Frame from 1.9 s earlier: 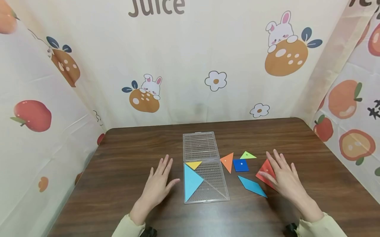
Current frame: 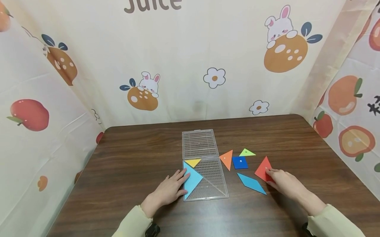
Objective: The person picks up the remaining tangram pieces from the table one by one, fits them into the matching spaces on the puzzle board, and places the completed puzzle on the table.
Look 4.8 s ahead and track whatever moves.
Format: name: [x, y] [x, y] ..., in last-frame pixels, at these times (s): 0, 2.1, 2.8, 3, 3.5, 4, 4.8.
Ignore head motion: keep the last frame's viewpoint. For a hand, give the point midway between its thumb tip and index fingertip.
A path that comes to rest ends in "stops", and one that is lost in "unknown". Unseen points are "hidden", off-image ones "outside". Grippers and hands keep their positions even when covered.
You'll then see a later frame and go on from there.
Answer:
large red triangle tangram piece: [265, 172] [271, 168] [275, 166] [275, 165] [275, 164] [276, 164] [272, 162]
right hand: [268, 181] [281, 178] [285, 172] [285, 170] [285, 167] [287, 166] [283, 163]

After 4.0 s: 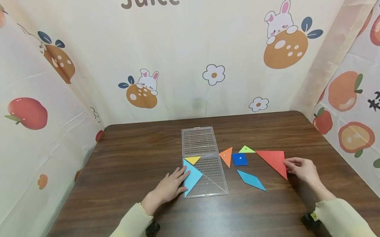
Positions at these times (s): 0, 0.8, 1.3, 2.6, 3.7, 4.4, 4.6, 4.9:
large red triangle tangram piece: [275, 161] [271, 159] [260, 160] [226, 173] [211, 183] [207, 186] stops
right hand: [286, 163] [282, 160] [270, 160] [234, 170] [218, 179] [213, 181] stops

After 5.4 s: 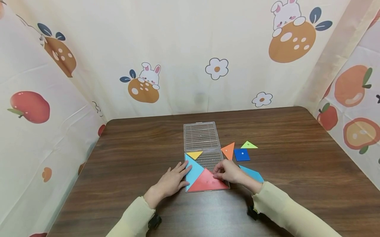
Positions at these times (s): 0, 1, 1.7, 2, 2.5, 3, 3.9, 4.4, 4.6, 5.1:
right hand: [214, 178] [214, 180] [214, 180] [217, 180] [228, 177] [241, 175] [253, 177] stops

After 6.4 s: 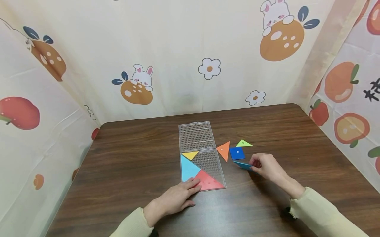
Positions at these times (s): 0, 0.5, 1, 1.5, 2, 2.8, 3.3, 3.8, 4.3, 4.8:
right hand: [252, 169] [252, 175] [250, 178] [249, 174] [246, 173] [246, 171] [247, 169] [243, 171] stops

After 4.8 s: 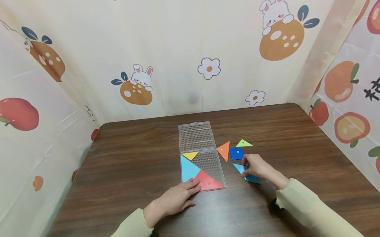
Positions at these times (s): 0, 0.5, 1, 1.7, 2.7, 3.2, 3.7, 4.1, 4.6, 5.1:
blue parallelogram tangram piece: [246, 174] [247, 175] [244, 174] [236, 171] [222, 168] [218, 169] [218, 171] stops
right hand: [243, 173] [244, 170] [244, 168] [237, 164] [224, 162] [221, 163] [220, 165] stops

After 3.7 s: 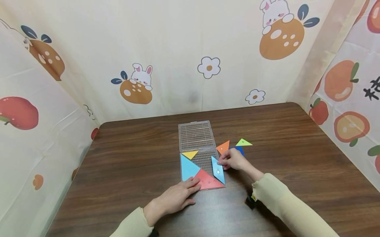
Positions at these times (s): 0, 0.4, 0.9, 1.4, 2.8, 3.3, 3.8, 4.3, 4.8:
right hand: [220, 164] [218, 165] [218, 166] [218, 165] [219, 174] stops

